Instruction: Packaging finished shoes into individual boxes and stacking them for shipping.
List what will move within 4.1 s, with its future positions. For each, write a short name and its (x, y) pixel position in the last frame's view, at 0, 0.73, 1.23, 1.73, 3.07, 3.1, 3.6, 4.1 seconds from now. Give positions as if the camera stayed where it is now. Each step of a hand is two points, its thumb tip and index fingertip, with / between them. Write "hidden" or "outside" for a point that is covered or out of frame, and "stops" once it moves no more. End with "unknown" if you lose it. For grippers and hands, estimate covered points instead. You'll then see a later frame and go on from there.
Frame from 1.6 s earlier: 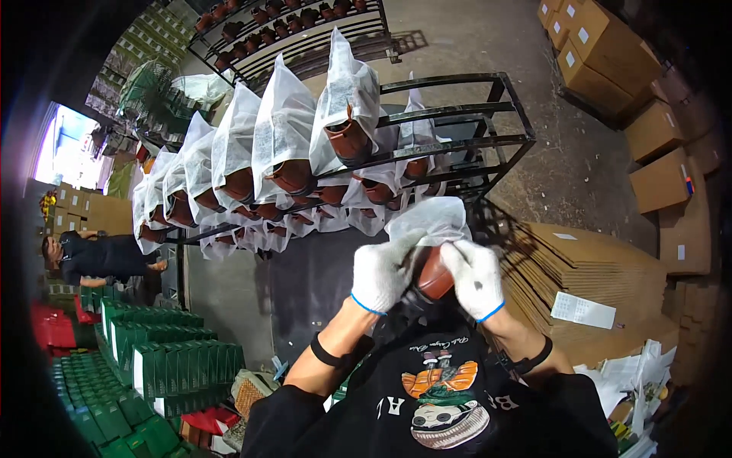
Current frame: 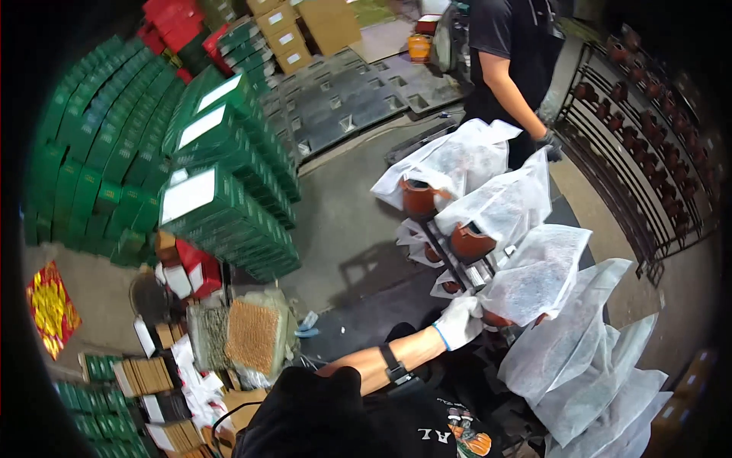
brown leather shoe: hidden (471, 454) (471, 454) (471, 454) (471, 454) (471, 454) (471, 454) (258, 367)
white fabric shoe bag: hidden (291, 396) (291, 396) (291, 396) (291, 396) (291, 396) (291, 396) (282, 377)
brown shoe in white bag: (635, 432) (635, 432) (635, 432) (635, 432) (635, 432) (635, 432) (635, 432) (274, 340)
green shoebox base: hidden hidden hidden hidden (215, 190) (212, 188) (216, 193) (213, 206)
black metal shoe rack: (492, 281) (432, 283) (401, 305) (379, 280) (370, 260) stops
left hand: (478, 313)/(498, 285) (340, 189)/(344, 180) (307, 186)/(308, 178) (266, 210)/(270, 210) (255, 245)/(260, 246) (259, 243)/(264, 244) (279, 254)/(281, 258) (217, 212)/(209, 205)
right hand: (619, 266)/(603, 260) outside (385, 454)/(386, 453) outside (224, 190)/(229, 182) (229, 186)/(232, 180) (227, 201)/(237, 197) (260, 369)/(256, 365)

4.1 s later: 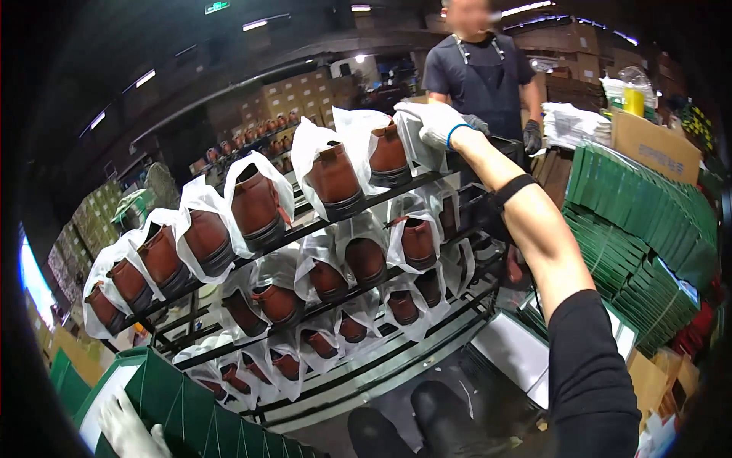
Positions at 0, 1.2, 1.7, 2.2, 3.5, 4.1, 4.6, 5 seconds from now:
brown leather shoe: (421, 137) (453, 427) (437, 425) (450, 434) hidden hidden hidden hidden
white fabric shoe bag: (416, 135) (449, 428) (440, 433) (453, 442) hidden hidden hidden hidden
brown shoe in white bag: (383, 149) outside hidden hidden hidden hidden hidden hidden
brown shoe in white bag: (332, 172) (332, 172) (332, 172) (332, 172) (332, 172) (332, 172) (259, 212) (371, 205)
brown shoe in white bag: (257, 204) (257, 204) (257, 204) (257, 204) (257, 204) (257, 204) (257, 204) (311, 223)
green shoebox base: (126, 395) outside outside (439, 451) (452, 438) (450, 154) (455, 160) (455, 160)
kangaroo-print box lid: hidden hidden hidden (504, 340) (466, 401) (440, 122) (447, 130) (447, 130)
green shoebox base: hidden (158, 421) (158, 421) (158, 421) (158, 421) (158, 421) (142, 423) (354, 402)
left hand: (148, 425)/(117, 385) (416, 421)/(398, 417) (403, 416)/(388, 404) (436, 413)/(428, 399) (453, 439)/(436, 416) (436, 134)/(412, 129) (174, 404)/(147, 374) outside
right hand: (417, 131)/(398, 107) (441, 426)/(447, 413) (437, 391)/(434, 380) (547, 352)/(532, 355) (495, 422)/(508, 382) (472, 111)/(463, 121) (255, 199)/(270, 180) (361, 199)/(358, 190)

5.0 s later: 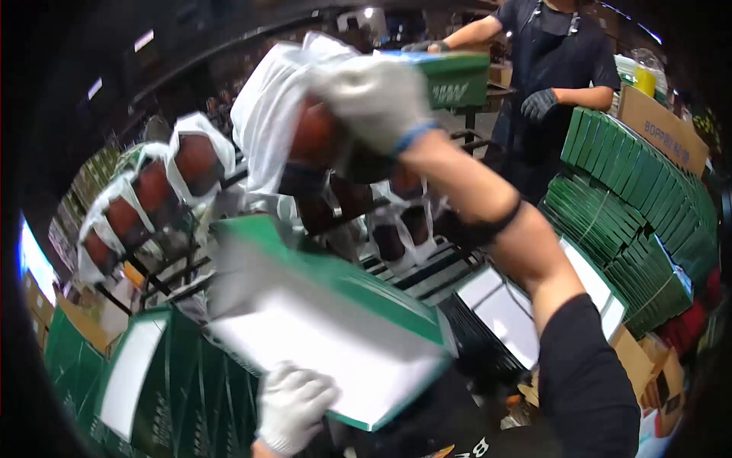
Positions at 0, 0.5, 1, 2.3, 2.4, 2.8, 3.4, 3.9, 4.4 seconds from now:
brown shoe in white bag: (349, 109) (408, 342) (399, 339) (399, 339) hidden hidden hidden hidden hidden
brown shoe in white bag: (286, 126) (392, 396) (388, 385) hidden hidden hidden hidden hidden hidden
green shoebox base: (326, 332) (412, 425) (406, 402) (389, 409) (405, 333) (410, 326) (411, 263) (409, 159) (398, 46)
kangaroo-print box lid: hidden hidden (477, 309) (437, 385) (406, 401) (411, 388) (435, 371) (503, 87) (382, 16)
left hand: (325, 404)/(330, 401) (376, 357)/(358, 347) (376, 335)/(362, 307) (380, 404)/(374, 386) (389, 439)/(368, 411) (373, 363)/(365, 341) (394, 335)/(391, 326) (469, 174)/(410, 106) (399, 40)/(391, 36)
right hand: (328, 86)/(328, 80) (418, 367)/(419, 349) (468, 288)/(479, 268) (478, 400)/(474, 382) (445, 423)/(462, 389) (424, 352)/(423, 319) (455, 308)/(451, 293) (554, 125)/(537, 105) (489, 7)/(484, 12)

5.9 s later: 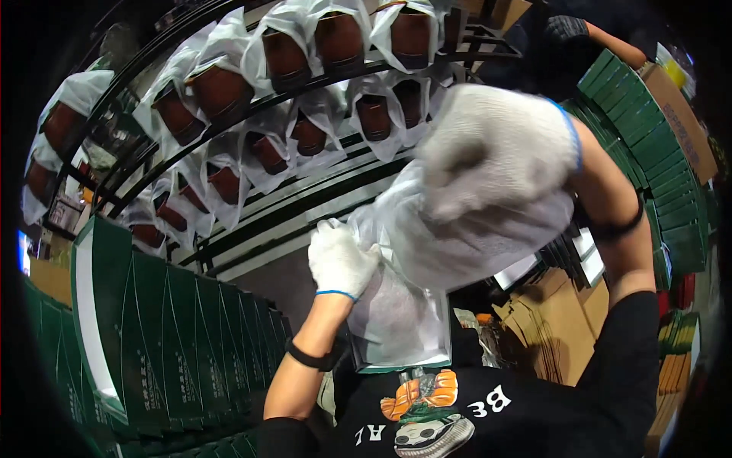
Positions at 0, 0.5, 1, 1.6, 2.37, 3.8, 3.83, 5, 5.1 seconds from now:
brown shoe in white bag: (469, 235) (405, 271) hidden hidden hidden hidden hidden hidden hidden
brown shoe in white bag: (66, 120) (66, 120) (66, 120) (66, 120) (66, 120) (402, 221) (409, 235) (412, 254) (411, 266)
brown shoe in white bag: (40, 181) (40, 181) (40, 181) (40, 181) (40, 181) (357, 281) (373, 294) (401, 308) (401, 308)
green shoebox base: (403, 338) (401, 310) (391, 208) (427, 61) hidden hidden hidden hidden hidden
kangaroo-print box lid: hidden (491, 216) (402, 287) (406, 280) hidden hidden hidden hidden hidden
green shoebox base: (101, 315) (101, 315) (101, 315) (101, 315) (101, 315) (390, 348) (389, 350) (403, 339) (398, 332)
left hand: (376, 243)/(350, 223) (410, 233)/(406, 199) (390, 342)/(354, 305) (346, 229)/(338, 214) unknown
right hand: (448, 229)/(441, 211) (478, 224)/(485, 217) (447, 330)/(459, 286) (446, 267)/(446, 217) unknown

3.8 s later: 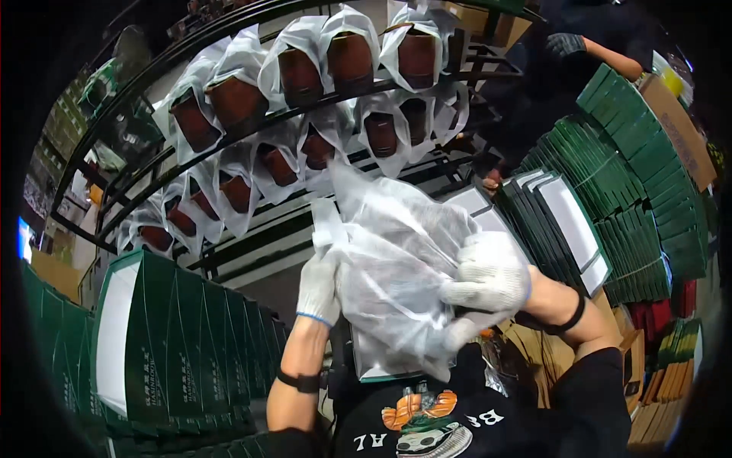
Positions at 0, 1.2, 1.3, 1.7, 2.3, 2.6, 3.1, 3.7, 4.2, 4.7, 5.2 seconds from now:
brown shoe in white bag: (412, 246) (410, 273) (408, 285) (414, 291) hidden hidden hidden hidden hidden hidden hidden
brown shoe in white bag: (377, 298) (403, 312) (403, 312) hidden hidden hidden hidden hidden hidden hidden hidden
brown shoe in white bag: (452, 46) (452, 46) (452, 46) (452, 46) (452, 46) (452, 46) (452, 46) (452, 46) (452, 46) (452, 46) (455, 21)
green shoebox base: (391, 357) (406, 349) (401, 341) (402, 290) (381, 255) (372, 241) (365, 236) hidden hidden hidden hidden
kangaroo-print box lid: (512, 244) (512, 244) (508, 244) (497, 245) (395, 296) (386, 315) (388, 305) (389, 273) (546, 81) hidden hidden
green shoebox base: (126, 334) (126, 334) (126, 334) (126, 334) (126, 334) (126, 334) (126, 334) (126, 334) (126, 334) (114, 315) (102, 293)
left hand: (330, 245)/(348, 245) (340, 257)/(329, 251) (345, 257)/(333, 242) (419, 256)/(425, 223) (384, 349)/(357, 316) (370, 369)/(345, 338) (363, 321)/(338, 284) (334, 245)/(332, 232) (465, 200)/(409, 134) unknown
right hand: (447, 329)/(449, 297) (373, 278)/(359, 269) (373, 265)/(355, 248) (486, 278)/(487, 256) (428, 336)/(446, 292) (425, 364)/(444, 308) (417, 276)/(421, 225) (423, 303)/(425, 253) (574, 171)/(564, 126) unknown

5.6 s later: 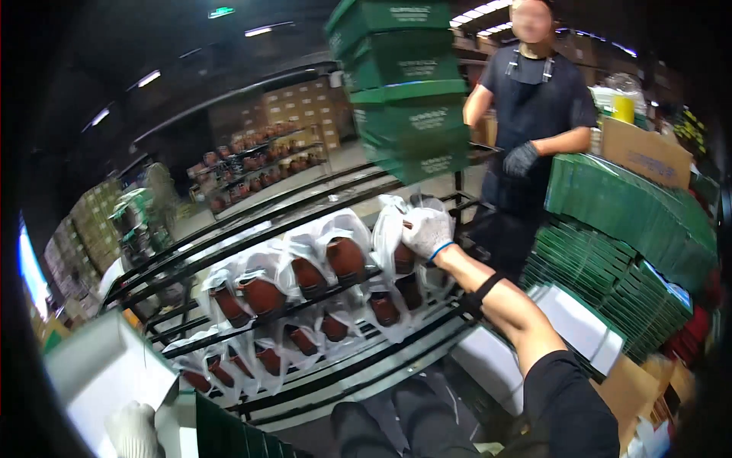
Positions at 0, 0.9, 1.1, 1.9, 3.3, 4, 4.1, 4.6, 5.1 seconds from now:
brown shoe in white bag: (395, 243) outside hidden hidden hidden hidden hidden hidden hidden
brown shoe in white bag: (428, 212) (397, 422) (383, 412) hidden hidden hidden hidden hidden hidden
brown shoe in white bag: (344, 254) (344, 254) (344, 254) (344, 254) (335, 239) (379, 392) (389, 379) (390, 406) (405, 428)
brown shoe in white bag: (305, 273) (305, 273) (305, 273) (305, 273) (304, 266) (397, 457) (401, 457) hidden hidden
green shoebox base: (109, 384) outside (396, 456) hidden (337, 190) hidden hidden hidden hidden
kangaroo-print box lid: (489, 366) (489, 366) (489, 366) (411, 442) (324, 156) hidden hidden hidden hidden
green shoebox base: hidden (202, 443) (202, 443) (202, 443) (180, 438) outside (432, 452) (396, 449) (404, 446)
kangaroo-print box lid: hidden hidden hidden (471, 387) hidden hidden hidden (467, 374) (481, 352)
left hand: (165, 442)/(156, 413) (369, 416)/(353, 405) (354, 412)/(339, 389) (385, 455)/(360, 434) (195, 401)/(169, 385) (344, 412)/(347, 410) (362, 409)/(354, 407) (374, 398)/(366, 372) (378, 416)/(365, 400)
right hand: (398, 223)/(405, 226) (414, 412)/(413, 406) (399, 357)/(396, 351) (430, 438)/(431, 405) (292, 266)/(308, 257) (398, 430)/(407, 413) (385, 406)/(402, 387) (452, 358)/(458, 345) (500, 373)/(492, 377)

